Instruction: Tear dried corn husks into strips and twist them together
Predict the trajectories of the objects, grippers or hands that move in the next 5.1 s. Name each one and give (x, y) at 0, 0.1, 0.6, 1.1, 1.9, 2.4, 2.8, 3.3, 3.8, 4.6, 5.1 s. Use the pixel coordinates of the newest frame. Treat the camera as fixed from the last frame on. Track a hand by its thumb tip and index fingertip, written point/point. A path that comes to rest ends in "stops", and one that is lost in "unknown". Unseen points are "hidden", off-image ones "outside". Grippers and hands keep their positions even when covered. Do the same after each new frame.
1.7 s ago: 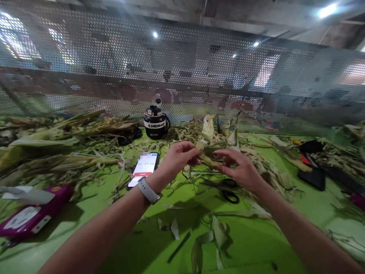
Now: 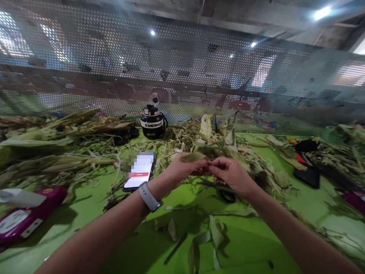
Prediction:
pale green corn husk strip: (199, 158) (199, 159) (197, 156) (197, 156) (200, 159) (202, 162) (203, 158) (201, 157) (202, 160) (202, 161) (208, 165)
left hand: (212, 163)/(208, 164) (211, 163)/(207, 167) (210, 160)/(206, 163) (211, 160)/(208, 162) (211, 164)/(209, 167) (213, 173)/(212, 168) (211, 169)/(210, 166) (210, 167)/(206, 165) (210, 170)/(210, 166) (210, 169)/(211, 169) (209, 166)/(209, 159)
right hand: (205, 168)/(209, 171) (205, 169)/(208, 172) (211, 170)/(209, 164) (211, 170)/(211, 171) (207, 170)/(211, 162) (211, 171)/(212, 162) (212, 167)/(211, 159) (211, 170)/(210, 168) (212, 171)/(207, 172) (212, 170)/(210, 173) (212, 172)/(208, 175)

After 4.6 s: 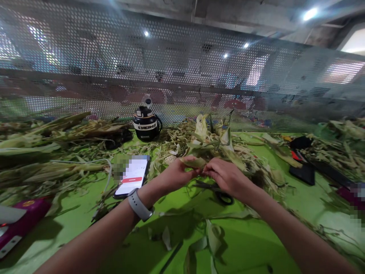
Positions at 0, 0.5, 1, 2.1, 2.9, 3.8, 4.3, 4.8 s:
pale green corn husk strip: (197, 163) (203, 167) (207, 167) (187, 183) stops
left hand: (205, 172)/(206, 171) (204, 169)/(204, 161) (206, 179)/(204, 174) (191, 190)/(190, 190) (194, 194)/(195, 198) (195, 191)/(196, 197) (190, 185)/(192, 191) (193, 189)/(195, 194)
right hand: (207, 172)/(205, 175) (207, 174)/(204, 177) (209, 164)/(210, 167) (203, 195)/(196, 195) (205, 197)/(195, 197) (202, 187)/(198, 186) (200, 194)/(191, 185) (200, 192)/(192, 187)

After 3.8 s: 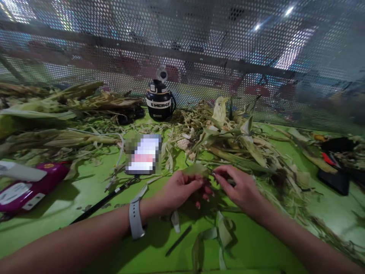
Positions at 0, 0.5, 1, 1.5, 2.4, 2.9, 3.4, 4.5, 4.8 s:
left hand: (211, 182)/(210, 188) (206, 176)/(207, 182) (210, 180)/(210, 185) (208, 179)/(206, 184) (208, 180)/(208, 189) (208, 181)/(205, 189) (209, 183)/(208, 195) (210, 184)/(212, 189) (208, 181)/(209, 182)
right hand: (217, 178)/(213, 176) (215, 186)/(207, 175) (215, 183)/(207, 177) (214, 185)/(206, 178) (213, 184)/(206, 180) (219, 193)/(207, 188) (219, 195)/(209, 191) (214, 186)/(209, 186) (212, 188)/(208, 187)

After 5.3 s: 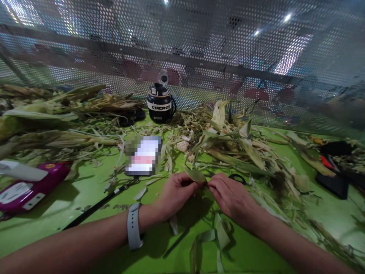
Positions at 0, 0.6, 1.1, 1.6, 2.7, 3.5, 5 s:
pale green corn husk strip: (197, 177) (196, 183) (198, 185) (202, 190) (197, 177) (201, 186) (208, 196)
right hand: (213, 188)/(208, 189) (210, 185)/(211, 189) (210, 185)/(212, 197) (209, 187)/(211, 188) (218, 198)/(209, 193) (213, 185)/(210, 186) (209, 186)/(208, 171)

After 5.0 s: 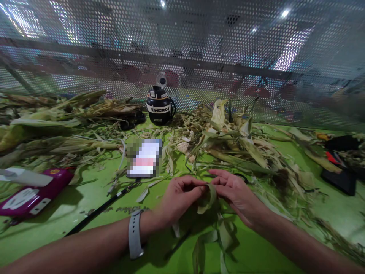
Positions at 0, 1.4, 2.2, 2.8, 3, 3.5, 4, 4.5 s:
pale green corn husk strip: (209, 196) (206, 187) (212, 178) (218, 191) (220, 193) (219, 195) (222, 195) (223, 206)
left hand: (208, 188)/(209, 188) (207, 187)/(205, 190) (214, 194)/(209, 196) (211, 195)/(213, 197) (210, 196)/(213, 196) (204, 196)/(211, 194) (208, 194)/(215, 195) (203, 196)/(206, 198)
right hand: (210, 187)/(209, 172) (212, 191)/(208, 190) (210, 186)/(221, 192) (211, 186)/(214, 200) (213, 187)/(218, 199) (209, 197)/(216, 201) (214, 188)/(215, 199) (213, 198)/(213, 207)

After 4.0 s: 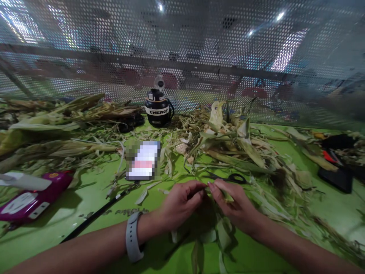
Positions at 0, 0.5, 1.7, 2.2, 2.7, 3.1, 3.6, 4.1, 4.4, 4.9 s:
pale green corn husk strip: (220, 195) (221, 206) (211, 172) (206, 174) (209, 170) (211, 170) (203, 172) (211, 170) (213, 175) (212, 175)
left hand: (206, 194)/(213, 196) (201, 196)/(205, 199) (208, 189)/(208, 188) (203, 184)/(203, 183) (205, 185)/(205, 186) (208, 190)/(208, 192) (202, 183)/(205, 188) (203, 185)/(205, 185) (208, 187)/(207, 192) (206, 185)/(203, 188)
right hand: (212, 188)/(213, 200) (211, 198)/(211, 208) (216, 178)/(224, 167) (212, 192)/(205, 186) (211, 188)/(207, 187) (210, 186)/(208, 188) (213, 192)/(206, 184) (212, 189)/(206, 187) (210, 187)/(207, 190) (208, 191)/(208, 187)

